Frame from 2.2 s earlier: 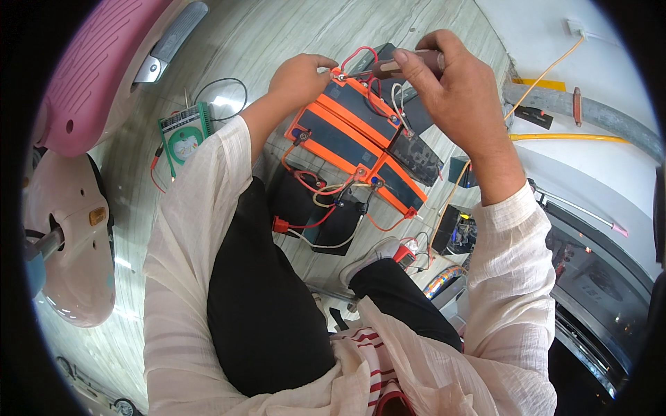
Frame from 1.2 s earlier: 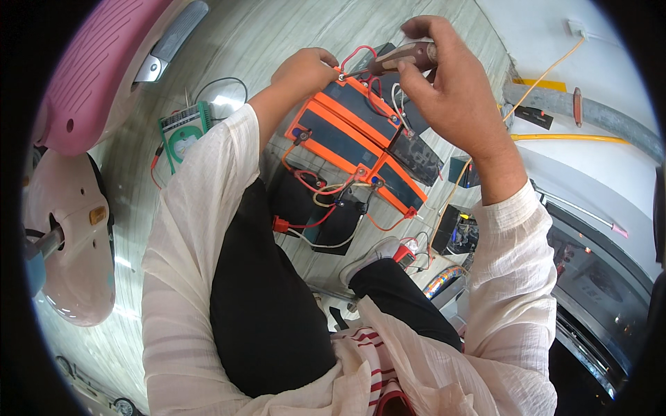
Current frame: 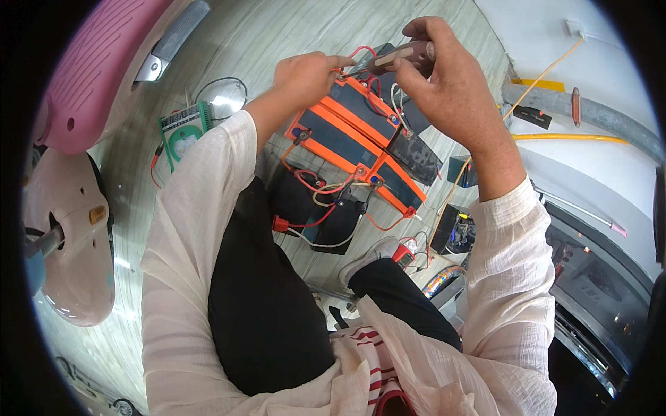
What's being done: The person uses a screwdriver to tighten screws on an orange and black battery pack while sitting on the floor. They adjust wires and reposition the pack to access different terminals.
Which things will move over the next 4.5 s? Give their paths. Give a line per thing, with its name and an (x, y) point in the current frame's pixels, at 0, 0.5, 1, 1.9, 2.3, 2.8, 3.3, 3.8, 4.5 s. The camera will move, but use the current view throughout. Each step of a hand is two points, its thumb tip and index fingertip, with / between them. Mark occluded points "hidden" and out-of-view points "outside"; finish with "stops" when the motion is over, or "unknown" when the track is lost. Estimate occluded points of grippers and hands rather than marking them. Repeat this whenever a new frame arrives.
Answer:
brown-handled screwdriver: (393, 60) (394, 64) (391, 63) (389, 63) (388, 64) (390, 63) (382, 63) (388, 61) (376, 56)
white jumper wire: hidden hidden hidden hidden hidden hidden (348, 74) (322, 74) (283, 76)
left hand: (339, 74)/(346, 64) (335, 75)/(341, 68) (336, 77)/(340, 69) (334, 76)/(342, 69) (335, 77)/(342, 69) (338, 77)/(343, 69) (337, 77)/(341, 70) (327, 80)/(337, 62) (262, 118)/(265, 119)
right hand: (400, 62)/(408, 34) (389, 65)/(410, 49) (393, 58)/(414, 45) (397, 55)/(428, 48) (394, 58)/(424, 59) (392, 59)/(421, 55) (387, 50)/(399, 55) (390, 49)/(401, 61) (378, 47)/(400, 53)

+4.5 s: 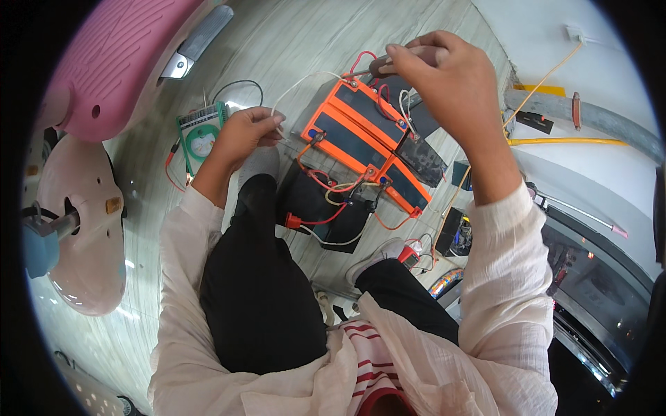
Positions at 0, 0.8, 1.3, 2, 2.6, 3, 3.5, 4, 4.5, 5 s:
brown-handled screwdriver: (389, 66) (375, 156) (373, 155) (358, 147) (347, 153) (345, 151) (355, 150) stops
left hand: (280, 119)/(282, 121) (280, 115)/(287, 115) (280, 114)/(283, 117) (281, 115)/(283, 118) (291, 117)/(295, 121) (297, 122)/(302, 127) (295, 123)/(303, 128) (294, 124)/(307, 129) stops
right hand: (391, 58)/(409, 62) (379, 163)/(392, 150) (376, 161)/(389, 150) (349, 155)/(383, 146) (353, 170)/(364, 150) (363, 173)/(362, 145) (360, 165)/(374, 137) (361, 167)/(372, 141) (349, 167)/(367, 140) (352, 162)/(373, 139)

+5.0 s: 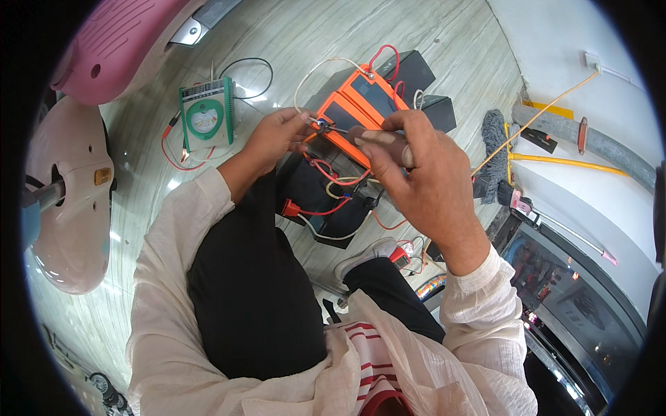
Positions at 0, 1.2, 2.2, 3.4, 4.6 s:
brown-handled screwdriver: (369, 140) (365, 144) (370, 145) (364, 152) (366, 155)
right hand: (369, 155)/(395, 134) (374, 164)/(389, 136) (380, 172)/(388, 140) (376, 174)/(382, 147) (377, 183)/(383, 150)

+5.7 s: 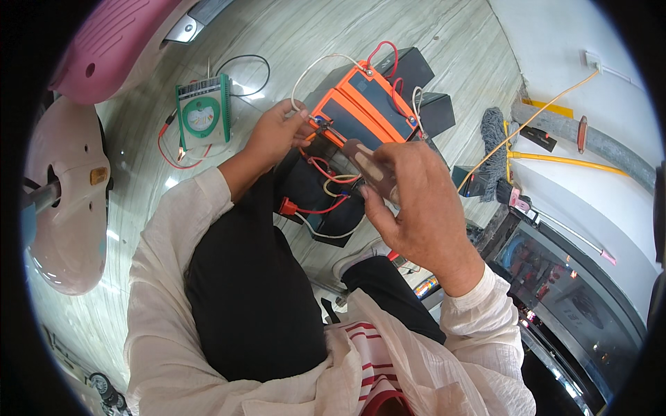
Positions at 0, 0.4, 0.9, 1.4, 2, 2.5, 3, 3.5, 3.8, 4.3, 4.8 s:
brown-handled screwdriver: (361, 157) (369, 154) (363, 154) (366, 155) (363, 155) (359, 152) (360, 157) (359, 157) (358, 160) (357, 157) (375, 148)
right hand: (370, 188)/(383, 155) (377, 184)/(391, 153) (376, 179)/(384, 148) (374, 185)/(383, 155) (372, 185)/(379, 153) (370, 182)/(381, 149) (376, 190)/(381, 160) (378, 194)/(376, 159) (376, 200)/(372, 164) (377, 197)/(372, 162) (395, 177)/(405, 144)

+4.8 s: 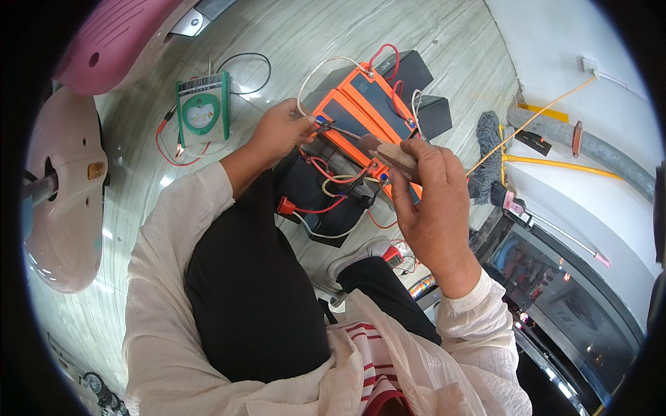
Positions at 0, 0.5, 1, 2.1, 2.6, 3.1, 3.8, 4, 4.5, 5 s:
brown-handled screwdriver: (377, 149) (372, 144) (369, 141) (373, 140) (371, 138) (371, 138) (375, 140) (373, 141) (375, 139) (358, 141)
orange jumper wire: (304, 154) (304, 154) (304, 155) (304, 133) (314, 150) (315, 150) (315, 149) (319, 151) (315, 152) (314, 154)
left hand: (313, 117)/(310, 118) (316, 119)/(311, 119) (316, 133)/(310, 132) (303, 141)/(299, 143) (316, 129)/(309, 126) (315, 128)/(313, 126) (316, 147)/(316, 143) (318, 135)/(318, 134) (322, 128)/(319, 137) (321, 128)/(319, 137)
right hand: (396, 178)/(407, 145) (381, 172)/(391, 142) (376, 160)/(402, 139) (377, 157)/(400, 134) (386, 162)/(395, 133) (376, 157)/(396, 128) (375, 159)/(395, 126) (381, 168)/(394, 133) (382, 161)/(399, 134) (358, 170)/(384, 142)

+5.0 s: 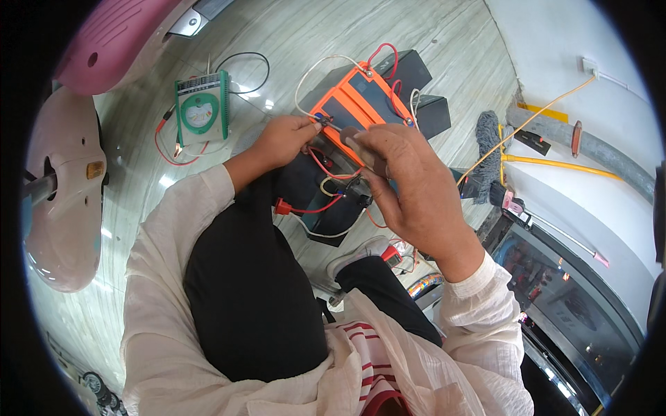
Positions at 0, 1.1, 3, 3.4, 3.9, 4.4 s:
brown-handled screwdriver: (356, 140) (372, 136) (382, 136) (377, 139) (373, 138) (387, 141)
left hand: (320, 127)/(318, 136) (315, 126)/(313, 136) (312, 126)/(310, 133) (312, 124)/(312, 131) (311, 123)/(308, 134) (304, 126)/(306, 129)
right hand: (356, 170)/(382, 141) (378, 157)/(403, 128) (367, 115)/(376, 124) (369, 152)/(380, 133) (360, 133)/(369, 127) (373, 141)/(383, 138)

